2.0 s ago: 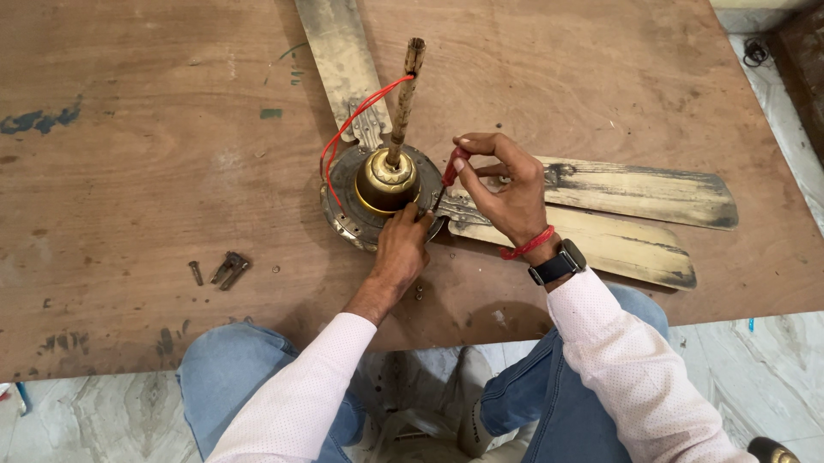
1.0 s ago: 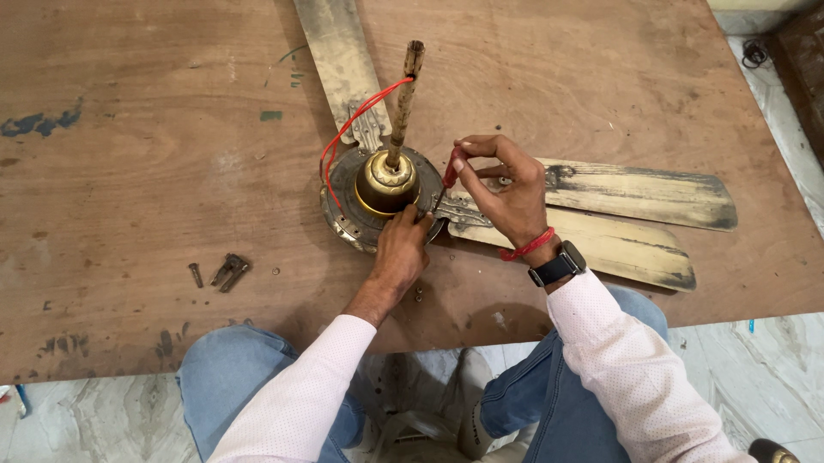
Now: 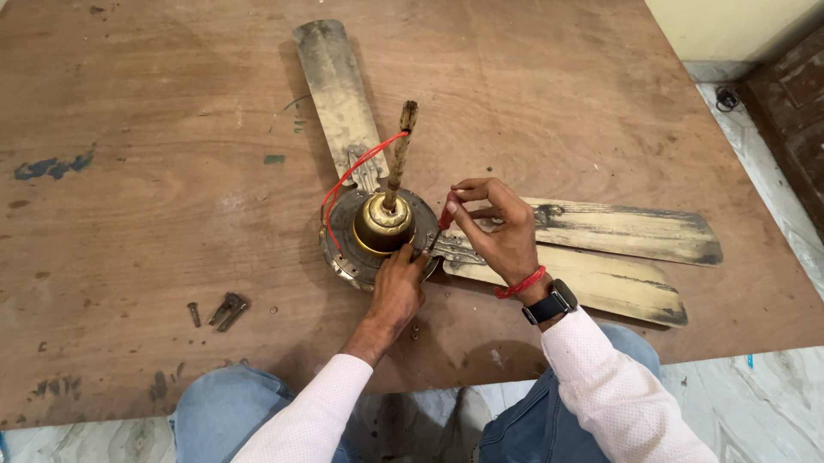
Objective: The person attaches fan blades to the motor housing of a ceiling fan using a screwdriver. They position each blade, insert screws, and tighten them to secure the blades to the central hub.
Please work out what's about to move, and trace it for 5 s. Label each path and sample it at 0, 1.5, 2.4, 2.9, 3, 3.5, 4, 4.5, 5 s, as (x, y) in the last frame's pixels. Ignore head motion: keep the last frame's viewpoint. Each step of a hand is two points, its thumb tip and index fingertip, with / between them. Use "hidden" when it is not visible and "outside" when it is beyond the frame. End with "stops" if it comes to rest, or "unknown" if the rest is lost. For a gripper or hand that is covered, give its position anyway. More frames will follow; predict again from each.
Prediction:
red-handled screwdriver: (443, 224) (439, 227) (437, 238) (430, 216) (429, 214) (422, 199) (421, 194) (419, 204) (419, 204)
left hand: (413, 282)/(425, 253) (411, 285)/(425, 255) (417, 273)/(425, 260) (421, 267)/(428, 253) (418, 274)/(429, 252) (408, 283)/(419, 250) (408, 289)/(417, 251) (407, 282)/(416, 256) (407, 279)/(416, 259)
right hand: (453, 204)/(459, 195) (450, 209)/(456, 198) (450, 227)/(456, 214) (434, 207)/(439, 197) (433, 201)/(438, 190) (433, 188)/(437, 172) (436, 186)/(439, 168) (434, 206)/(436, 187) (436, 207)/(439, 188)

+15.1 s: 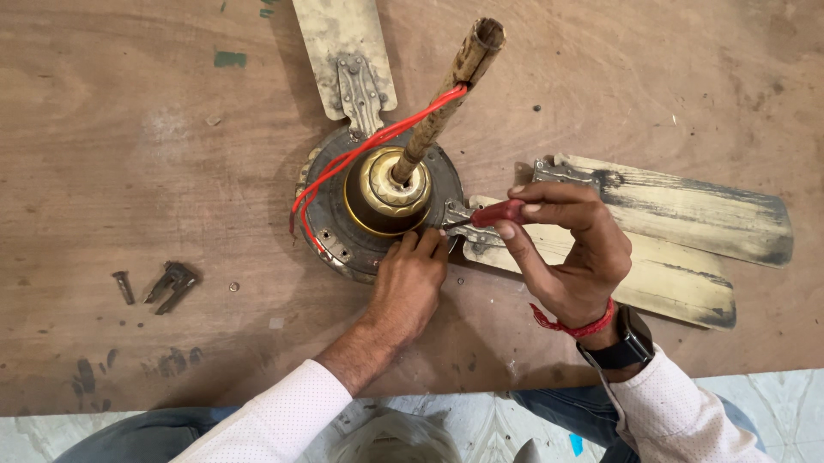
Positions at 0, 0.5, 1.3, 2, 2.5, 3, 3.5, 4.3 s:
red-handled screwdriver: (484, 216) (485, 216) (483, 214) (483, 214) (484, 215) (481, 219) (479, 222) (494, 247)
left hand: (420, 276)/(439, 240) (419, 277)/(438, 238) (417, 277)/(439, 241) (419, 276)/(438, 238) (420, 279)/(438, 239) (422, 277)/(438, 241) (429, 268)/(441, 237) (434, 260)/(443, 246)
right hand: (503, 220)/(533, 212) (504, 219)/(532, 211) (510, 215)/(528, 204) (507, 216)/(529, 205) (507, 215)/(525, 183) (495, 220)/(514, 197) (489, 220)/(510, 204) (513, 244)/(537, 220)

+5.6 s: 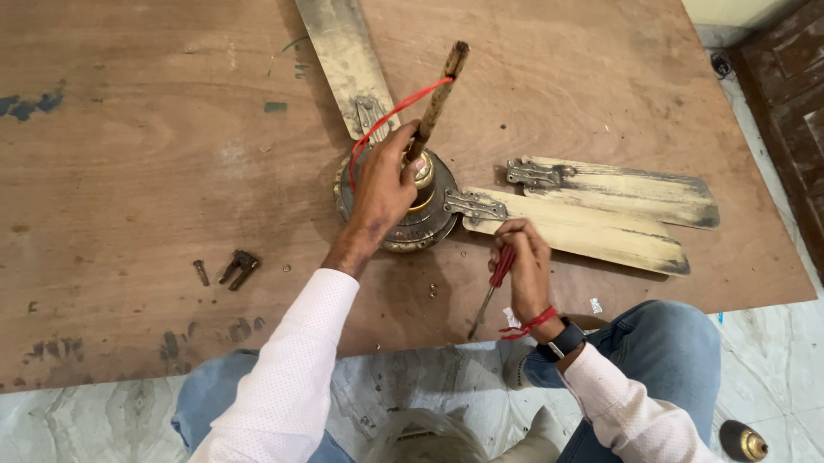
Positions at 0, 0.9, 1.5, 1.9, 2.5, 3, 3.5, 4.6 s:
red-handled screwdriver: (494, 284) (500, 304) (498, 307) (486, 311) (485, 277) (487, 255) (532, 182) hidden
ceiling fan with brass hub and downrod: (398, 193) (397, 197) (403, 191) (401, 189) (407, 186) (401, 160) (399, 167) (399, 167)
worn cream fan blade with black streaks: (613, 190) (613, 190) (613, 190) (613, 190) (613, 190) (613, 190) (603, 193) (550, 243)
left hand: (421, 161)/(416, 121) (343, 207)/(328, 202) (373, 230)/(369, 227) (364, 226)/(352, 214) (368, 228)/(362, 212) (369, 210)/(355, 190) (389, 221)/(355, 205) (408, 263)/(413, 220)
right hand: (509, 231)/(499, 232) (511, 240)/(502, 239) (483, 245)/(473, 237) (460, 255)/(454, 245) (454, 223)/(450, 226) (452, 202)/(447, 203) (510, 188)/(517, 160) (441, 217)/(454, 196)

